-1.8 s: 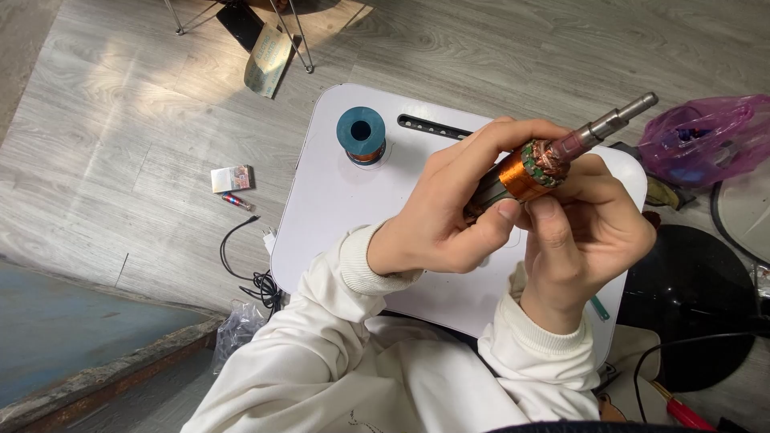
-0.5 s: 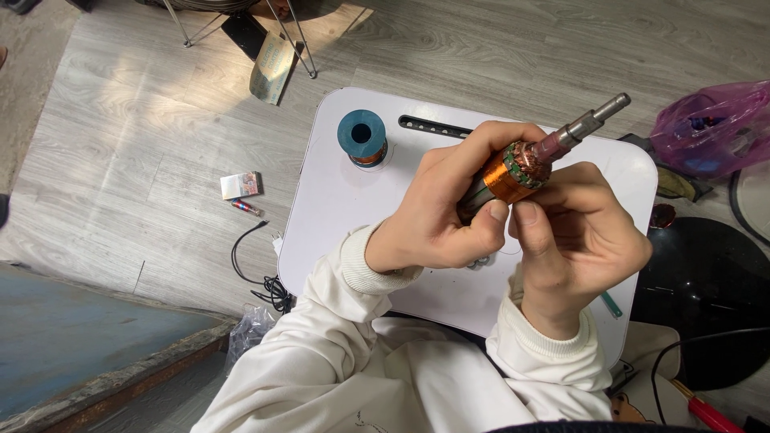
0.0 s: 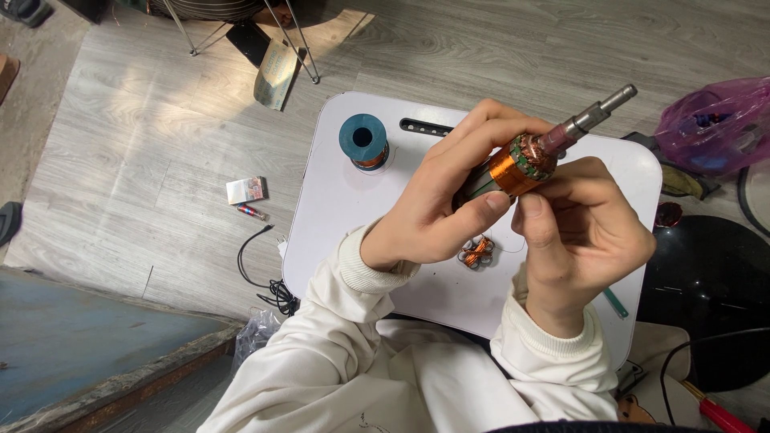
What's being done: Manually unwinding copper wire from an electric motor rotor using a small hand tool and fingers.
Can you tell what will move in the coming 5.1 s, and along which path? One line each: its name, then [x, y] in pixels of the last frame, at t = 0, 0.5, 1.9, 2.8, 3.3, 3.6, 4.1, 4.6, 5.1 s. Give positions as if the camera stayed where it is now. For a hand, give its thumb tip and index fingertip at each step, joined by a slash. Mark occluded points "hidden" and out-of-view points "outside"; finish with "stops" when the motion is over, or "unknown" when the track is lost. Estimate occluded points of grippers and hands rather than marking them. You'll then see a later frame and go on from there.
motor rotor with copper windings: [520, 166] [525, 160] [520, 170] [535, 173] [553, 200] [543, 202] [537, 200] [537, 203] [540, 206]
left hand: [505, 194]/[551, 135] [510, 186]/[552, 122] [513, 198]/[537, 135] [538, 190]/[551, 131] [545, 195]/[561, 162] [534, 197]/[556, 160] [527, 198]/[551, 155] [534, 191]/[548, 158] [528, 212]/[551, 162]
right hand: [531, 190]/[536, 195] [534, 183]/[540, 186] [525, 193]/[534, 195] [581, 184]/[651, 145] [548, 215]/[571, 165] [530, 230]/[562, 172] [526, 230]/[559, 174] [522, 233]/[558, 176] [527, 235]/[559, 186]

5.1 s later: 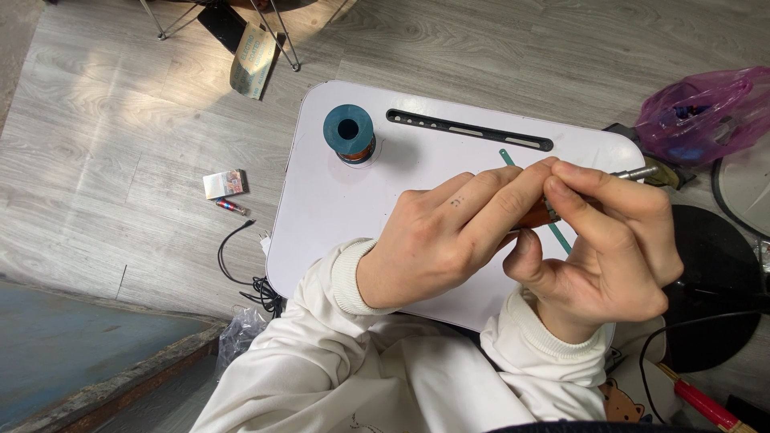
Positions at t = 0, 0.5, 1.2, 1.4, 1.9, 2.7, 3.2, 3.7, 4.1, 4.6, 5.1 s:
motor rotor with copper windings: [538, 208] [531, 202] [543, 203] [544, 203] [547, 208] [538, 207] [538, 196] [502, 174] [511, 182] [523, 196] [526, 204]
left hand: [527, 214]/[550, 161] [524, 180]/[537, 157] [530, 185]/[547, 157] [534, 182]/[547, 159] [528, 189]/[556, 160] [515, 180]/[546, 158] [534, 191]/[548, 150] [507, 186]/[529, 132] [514, 198]/[526, 142] [521, 213]/[525, 159] [529, 209]/[525, 164]
right hand: [525, 238]/[557, 186] [533, 223]/[550, 177] [525, 223]/[563, 175] [525, 225]/[565, 177] [528, 223]/[571, 179] [519, 223]/[562, 177] [532, 218]/[575, 164] [548, 195]/[550, 149] [541, 208]/[553, 151] [534, 217]/[537, 158] [533, 223]/[537, 169]

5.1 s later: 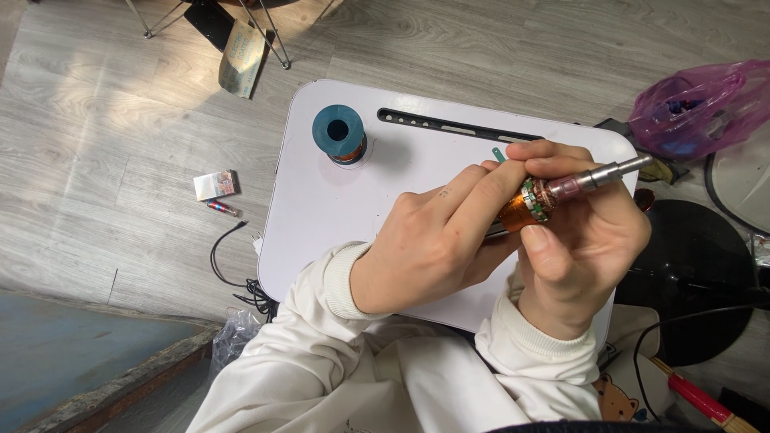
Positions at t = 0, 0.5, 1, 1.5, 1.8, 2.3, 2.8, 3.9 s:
motor rotor with copper windings: [521, 206] [515, 209] [511, 208] [514, 215] [521, 219] [514, 165] [502, 148] [507, 156]
left hand: [523, 211]/[519, 164] [513, 219]/[519, 165] [511, 226]/[518, 177] [510, 216]/[511, 188] [506, 206]/[518, 189] [512, 188]/[532, 130] [525, 178]/[535, 117] [490, 173]/[526, 111]
right hand: [527, 227]/[532, 170] [530, 233]/[532, 169] [521, 230]/[528, 177] [521, 235]/[531, 185] [530, 241]/[539, 190] [545, 182]/[565, 123] [530, 175]/[538, 167] [540, 170]/[546, 169]

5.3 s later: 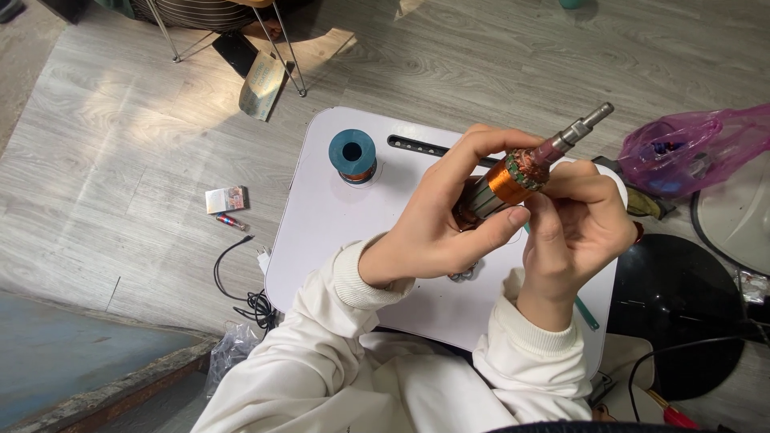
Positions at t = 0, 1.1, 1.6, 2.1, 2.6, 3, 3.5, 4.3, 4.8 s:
motor rotor with copper windings: [514, 178] [520, 189] [517, 174] [528, 198] [529, 197] [531, 199] [538, 200] [527, 171] [518, 158]
left hand: [525, 209]/[535, 143] [536, 223]/[549, 152] [507, 182]/[522, 135] [502, 195]/[536, 158] [521, 200]/[531, 159] [510, 189]/[530, 174] [513, 177]/[538, 171] [534, 187]/[529, 149] [529, 187]/[528, 146]
right hand: [535, 190]/[542, 189] [535, 201]/[540, 182] [588, 176]/[600, 147] [528, 212]/[540, 173] [530, 213]/[542, 178] [526, 215]/[544, 186] [532, 203]/[555, 188] [569, 199]/[642, 144] [542, 189]/[555, 158]

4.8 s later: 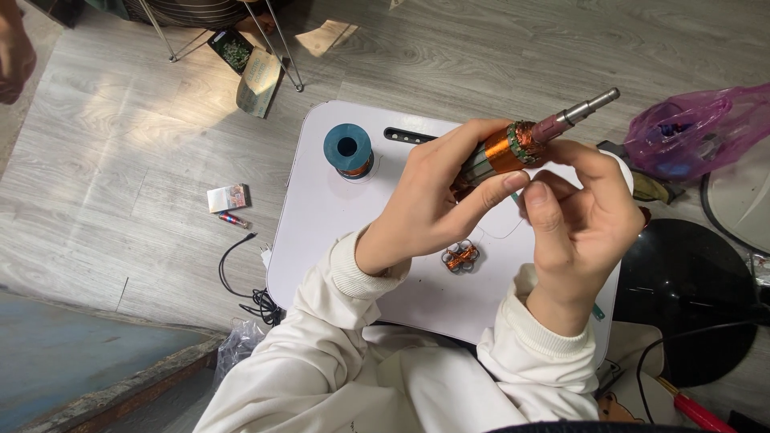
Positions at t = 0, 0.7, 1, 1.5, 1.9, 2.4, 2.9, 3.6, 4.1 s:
motor rotor with copper windings: [509, 148] [522, 159] [525, 150] [513, 160] [507, 169] [500, 166] [516, 185] [523, 187] [530, 192]
left hand: [521, 178]/[519, 136] [510, 181]/[536, 142] [509, 171]/[539, 114] [515, 190]/[533, 135] [524, 203]/[535, 153] [506, 188]/[516, 152] [508, 188]/[518, 157] [500, 191]/[519, 156] [511, 180]/[529, 162]
right hand: [536, 180]/[549, 146] [534, 180]/[544, 181] [534, 171]/[541, 173] [524, 185]/[531, 186] [521, 191]/[527, 187] [543, 161]/[548, 153] [518, 203]/[536, 169] [520, 208]/[536, 170] [523, 208]/[554, 183]

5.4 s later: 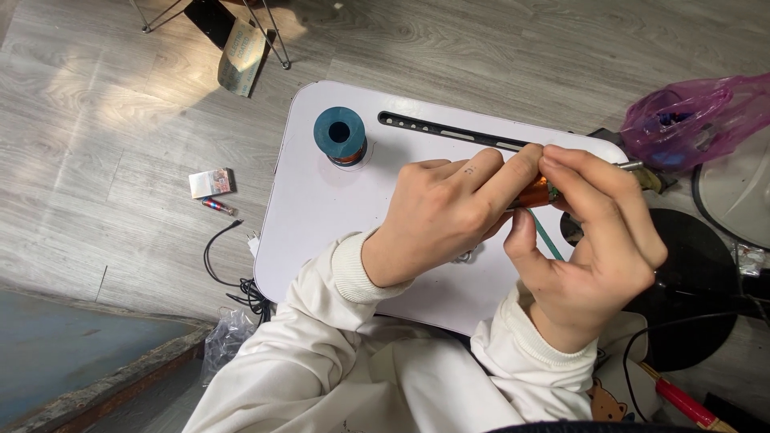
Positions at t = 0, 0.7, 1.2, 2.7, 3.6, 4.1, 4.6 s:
motor rotor with copper windings: [535, 190] [518, 181] [492, 151] [522, 154] [516, 157] [541, 156] [515, 168]
left hand: [518, 165]/[532, 146] [491, 188]/[517, 145] [515, 168]/[521, 113] [510, 171]/[550, 115] [517, 187]/[530, 125] [513, 179]/[549, 113] [524, 199]/[550, 132]
right hand: [531, 193]/[551, 161] [521, 187]/[532, 158] [528, 179]/[523, 135] [525, 183]/[529, 192] [516, 180]/[526, 194] [533, 180]/[535, 190] [523, 190]/[529, 201]

